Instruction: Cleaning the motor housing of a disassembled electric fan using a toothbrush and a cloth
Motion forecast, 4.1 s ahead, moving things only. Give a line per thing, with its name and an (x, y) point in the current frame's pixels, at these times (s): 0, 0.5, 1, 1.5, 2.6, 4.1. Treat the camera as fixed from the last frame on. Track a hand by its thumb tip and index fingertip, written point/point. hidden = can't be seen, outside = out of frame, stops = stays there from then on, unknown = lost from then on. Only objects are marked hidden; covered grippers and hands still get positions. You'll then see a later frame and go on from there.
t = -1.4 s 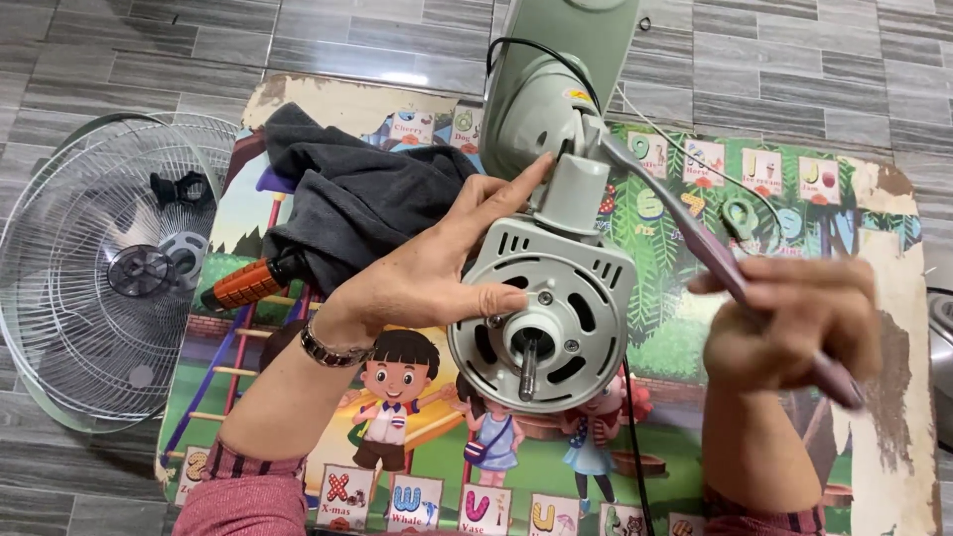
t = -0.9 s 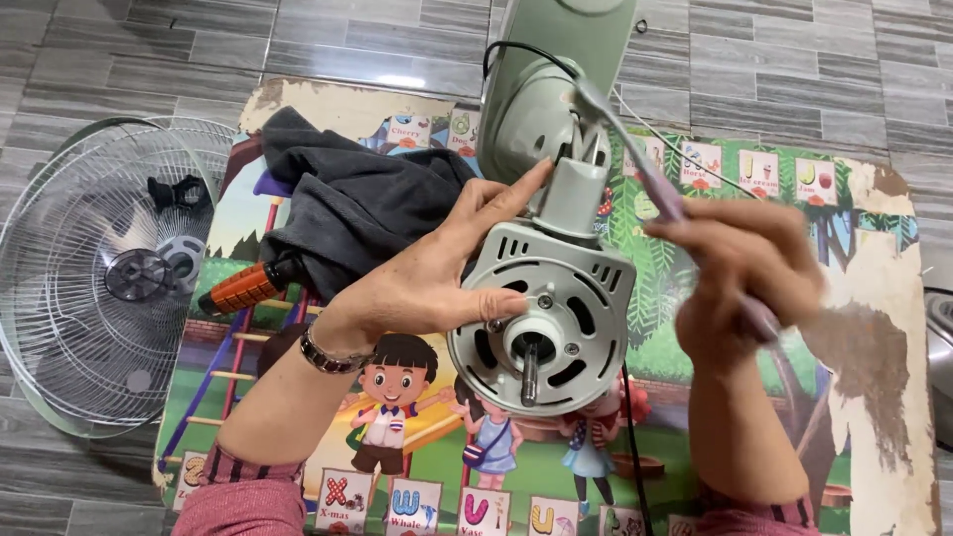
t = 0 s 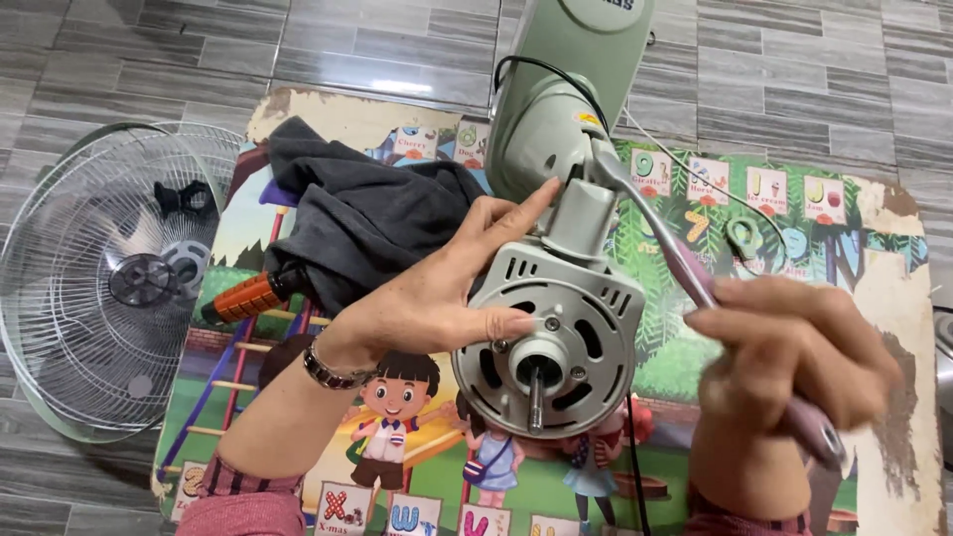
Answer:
pink and grey toothbrush: (689, 274) (663, 233) (672, 250) (718, 321) (672, 375) (793, 249)
right hand: (771, 320)/(699, 299) (708, 273)/(669, 267) (712, 277)/(671, 280) (789, 359)/(728, 354) (719, 501)/(670, 446) (748, 314)/(754, 295)

